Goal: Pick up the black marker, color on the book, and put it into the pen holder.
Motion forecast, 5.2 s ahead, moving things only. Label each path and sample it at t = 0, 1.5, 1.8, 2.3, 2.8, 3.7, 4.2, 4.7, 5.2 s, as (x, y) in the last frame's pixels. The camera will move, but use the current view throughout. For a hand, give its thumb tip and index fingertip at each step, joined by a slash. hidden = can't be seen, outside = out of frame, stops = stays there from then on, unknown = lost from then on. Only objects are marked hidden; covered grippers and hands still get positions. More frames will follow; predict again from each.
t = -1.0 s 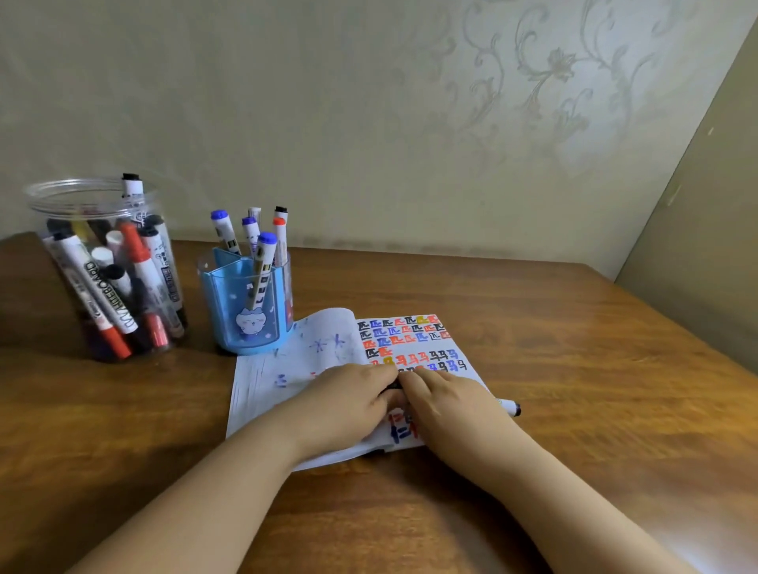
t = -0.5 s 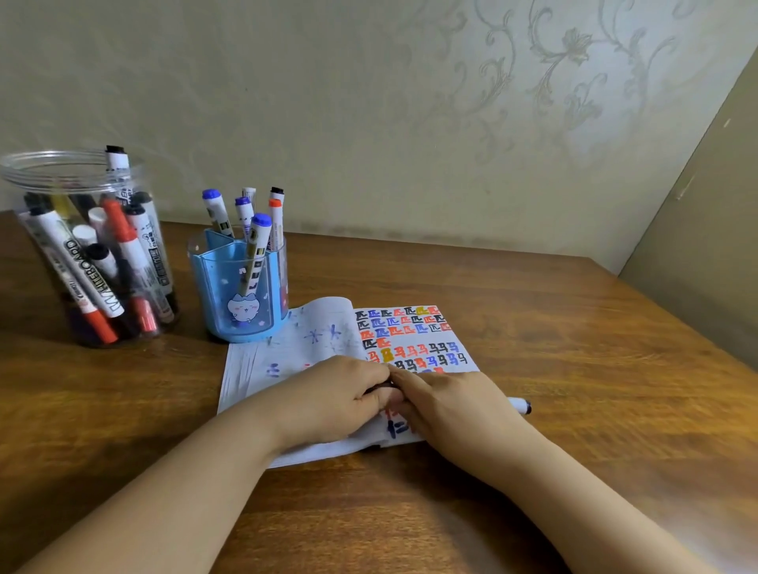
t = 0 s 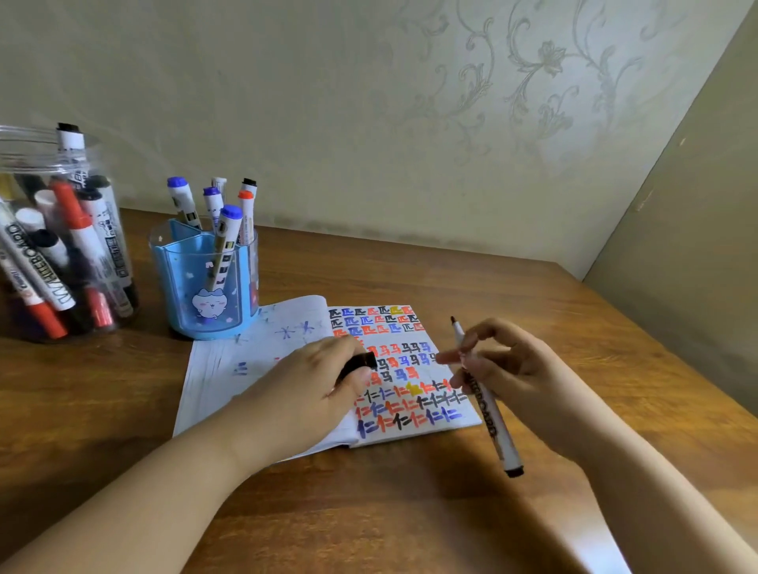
black whiteboard marker: (487, 402) (549, 391) (547, 390) (560, 388) (412, 296) (393, 323) (378, 312) (290, 207) (234, 210)
black marker cap: (360, 363) (374, 396) (373, 392) (364, 374) (292, 305) (307, 346) (296, 339) (211, 226) hidden
left hand: (377, 360)/(379, 358) (397, 396)/(403, 376) (394, 394)/(394, 386) (387, 375)/(389, 368) (300, 310)/(309, 296) (323, 347)/(329, 341) (311, 334)/(317, 326) (157, 269)/(163, 213) (188, 278)/(199, 219)
right hand: (463, 350)/(460, 343) (482, 391)/(509, 405) (484, 388)/(506, 400) (483, 369)/(504, 391) (364, 274)/(370, 293) (342, 316)/(373, 335) (317, 301)/(337, 329) (306, 193)/(303, 203) (218, 202)/(229, 185)

